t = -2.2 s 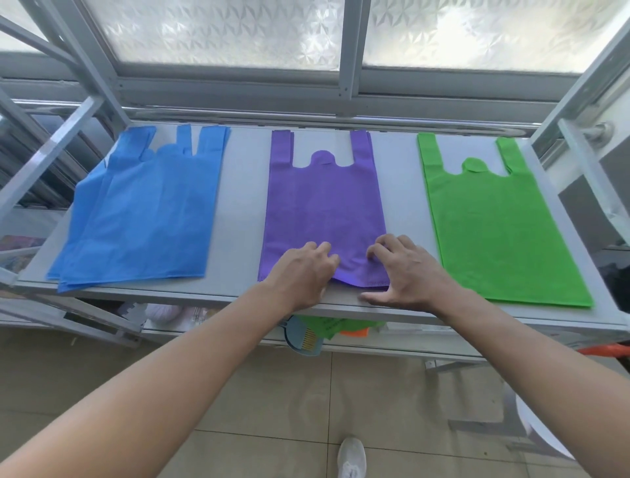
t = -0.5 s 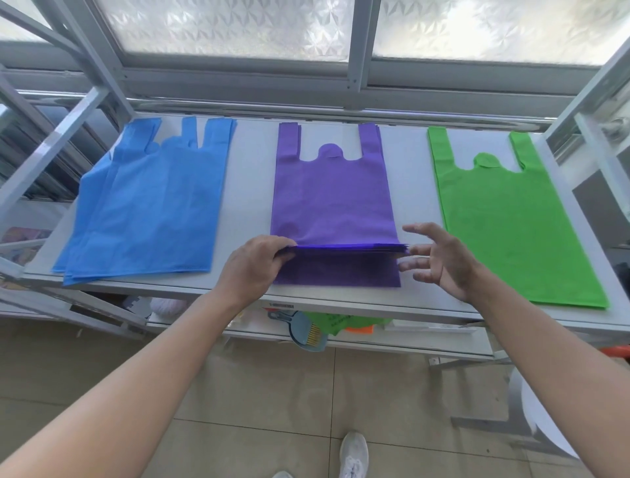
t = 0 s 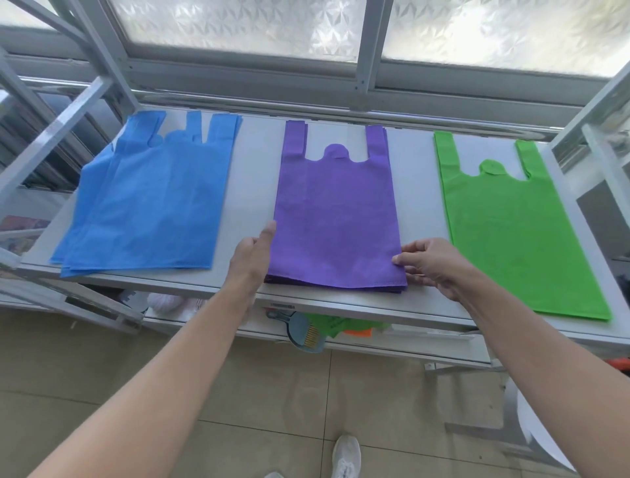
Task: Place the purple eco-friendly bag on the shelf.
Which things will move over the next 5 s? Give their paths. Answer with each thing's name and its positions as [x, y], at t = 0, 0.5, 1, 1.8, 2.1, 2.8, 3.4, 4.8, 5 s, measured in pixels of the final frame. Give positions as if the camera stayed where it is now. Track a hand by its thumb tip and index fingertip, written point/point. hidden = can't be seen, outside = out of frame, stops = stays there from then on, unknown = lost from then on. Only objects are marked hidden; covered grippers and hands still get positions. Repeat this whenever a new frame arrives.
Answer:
stack of purple eco-friendly bags: [337, 212] [338, 211] [339, 211] [341, 239] [342, 239] [345, 234] [346, 233] [336, 215] [335, 215]
left hand: [278, 221]/[277, 247] [280, 241]/[283, 237] [292, 252]/[275, 252] [285, 247]/[285, 251] [296, 211]/[284, 209] [303, 138]/[307, 143] [308, 120]/[307, 129] [272, 198]/[286, 197] [270, 199]/[281, 199]
right hand: [393, 262]/[393, 255] [390, 265]/[392, 259] [371, 265]/[399, 266] [390, 274]/[412, 255] [391, 225]/[414, 215] [370, 158]/[362, 156] [377, 122]/[373, 124] [394, 214]/[394, 226] [394, 214]/[391, 220]

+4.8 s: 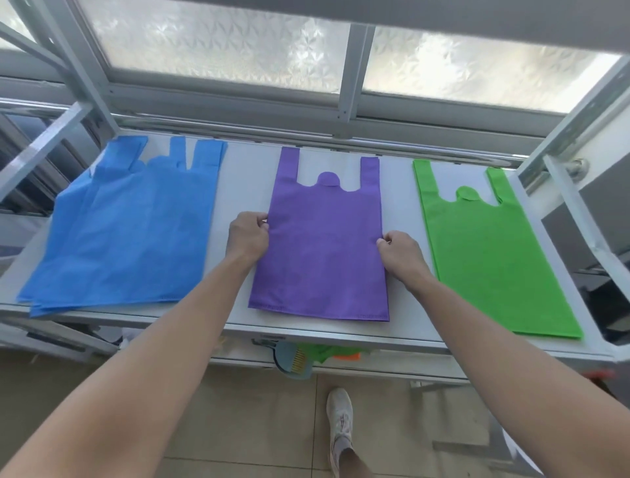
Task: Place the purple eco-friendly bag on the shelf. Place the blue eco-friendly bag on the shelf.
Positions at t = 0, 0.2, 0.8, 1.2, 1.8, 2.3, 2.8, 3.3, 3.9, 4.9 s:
stack of blue eco-friendly bags: [133, 229] [133, 229] [133, 229] [133, 229] [133, 229] [133, 229] [144, 226] [151, 225] [177, 244] [206, 250]
left hand: [261, 226]/[275, 224] [259, 227]/[270, 227] [270, 252]/[264, 229] [271, 267]/[267, 263] [289, 241]/[293, 176] [247, 217]/[241, 183] [44, 274]/[47, 256] [81, 270]/[51, 251] [107, 278]/[91, 255] [148, 198]/[138, 202]
right hand: [381, 240]/[381, 252] [381, 240]/[378, 245] [372, 259]/[376, 234] [361, 275]/[372, 252] [348, 240]/[367, 191] [296, 244]/[328, 190] [141, 284]/[184, 240] [147, 270]/[199, 257] [172, 301]/[212, 254] [216, 223]/[240, 203]

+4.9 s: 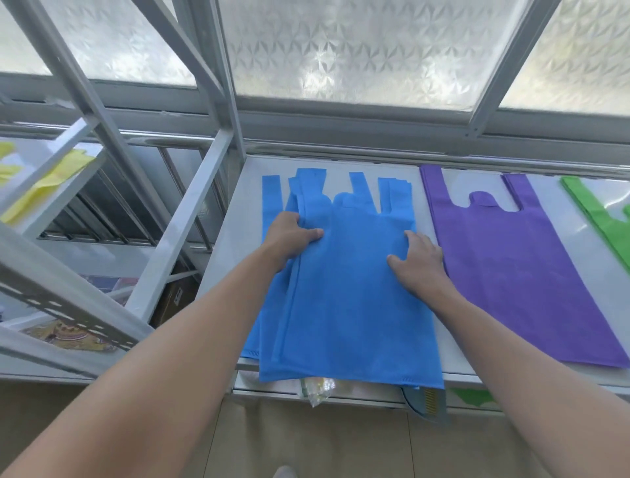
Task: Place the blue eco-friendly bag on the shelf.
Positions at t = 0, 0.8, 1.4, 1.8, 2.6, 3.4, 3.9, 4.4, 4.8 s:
stack of blue eco-friendly bags: [350, 281] [350, 299] [351, 303] [354, 301] [354, 301] [335, 289] [337, 291] stops
left hand: [322, 229]/[309, 234] [304, 215]/[296, 212] [291, 223]/[292, 215] [291, 223]/[291, 211] [291, 223]/[288, 205] [269, 212]/[260, 198] [275, 221]/[261, 217] [283, 207]/[296, 182] [296, 213]/[284, 191]
right hand: [393, 254]/[409, 231] [390, 219]/[400, 204] [400, 211]/[392, 192] [397, 210]/[390, 194] [380, 205]/[385, 202] [365, 200]/[363, 195] [356, 206]/[373, 206] [389, 206]/[393, 182] [394, 215]/[409, 195]

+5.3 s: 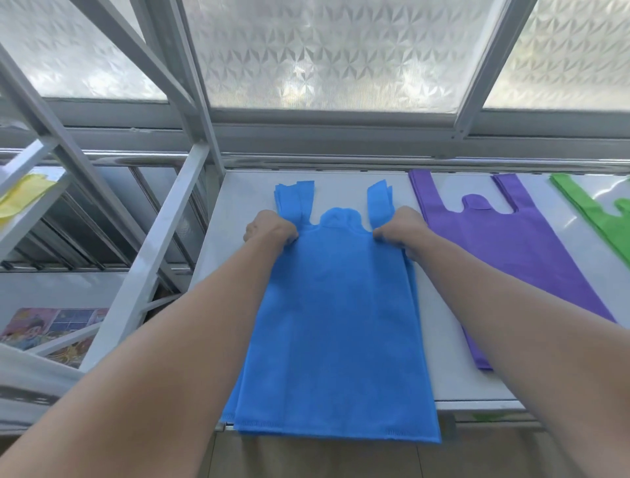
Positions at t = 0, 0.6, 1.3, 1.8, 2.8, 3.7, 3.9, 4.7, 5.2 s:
stack of blue eco-friendly bags: [338, 315] [336, 348] [344, 330] [346, 321] [365, 350] [339, 351] [340, 354] [346, 362] [332, 289]
left hand: [288, 235]/[279, 234] [281, 249]/[277, 250] [285, 220]/[283, 231] [278, 258]/[268, 235] [288, 445]/[292, 427] [290, 250]/[271, 236] [289, 236]/[284, 225] [268, 377]/[268, 382] [272, 312]/[245, 285]
right hand: [378, 235]/[389, 230] [371, 233]/[372, 240] [402, 228]/[401, 222] [400, 268]/[411, 238] [477, 420]/[486, 411] [409, 337]/[402, 320] [411, 339]/[402, 324] [416, 329]/[407, 328] [402, 332]/[400, 322]

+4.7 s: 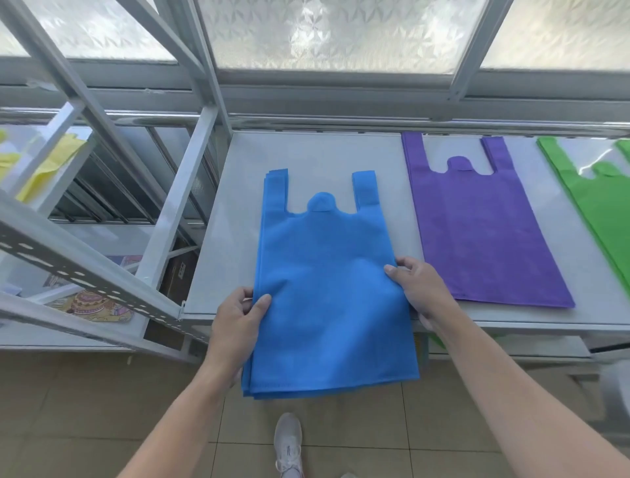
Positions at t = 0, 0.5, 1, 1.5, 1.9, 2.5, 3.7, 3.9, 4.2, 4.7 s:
stack of blue eco-friendly bags: [329, 288] [320, 233] [323, 241] stops
left hand: [268, 294]/[269, 299] [272, 250]/[251, 229] [297, 321]/[293, 311] [278, 305]/[285, 300] [273, 284]/[278, 287] [271, 313]/[279, 304] [260, 300]/[256, 271] [243, 298]/[238, 279] [253, 288]/[247, 286] [258, 287]/[250, 297]
right hand: [386, 266]/[380, 266] [374, 267]/[375, 261] [377, 301]/[386, 279] [376, 312]/[364, 298] [379, 276]/[367, 272] [377, 319]/[368, 295] [401, 292]/[386, 276] [396, 292]/[390, 282] [384, 297]/[386, 298] [377, 300]/[384, 299]

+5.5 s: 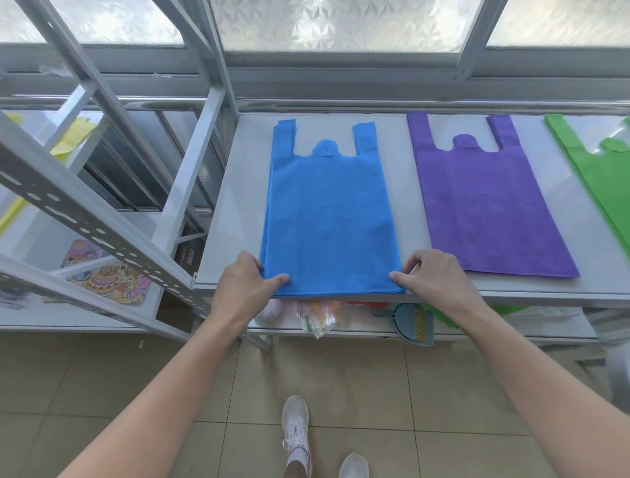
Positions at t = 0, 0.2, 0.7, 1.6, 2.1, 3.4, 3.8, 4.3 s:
left hand: [287, 273]/[260, 272] [288, 273]/[265, 276] [297, 230]/[295, 229] [272, 216]/[271, 210] [270, 207]/[263, 191] [299, 290]/[307, 265] [286, 280]/[308, 261] [261, 258]/[268, 232]
right hand: [392, 274]/[407, 272] [390, 274]/[392, 252] [399, 256]/[388, 257] [382, 236]/[372, 219] [376, 236]/[376, 211] [354, 287]/[352, 262] [373, 282]/[353, 259] [383, 251]/[382, 238]

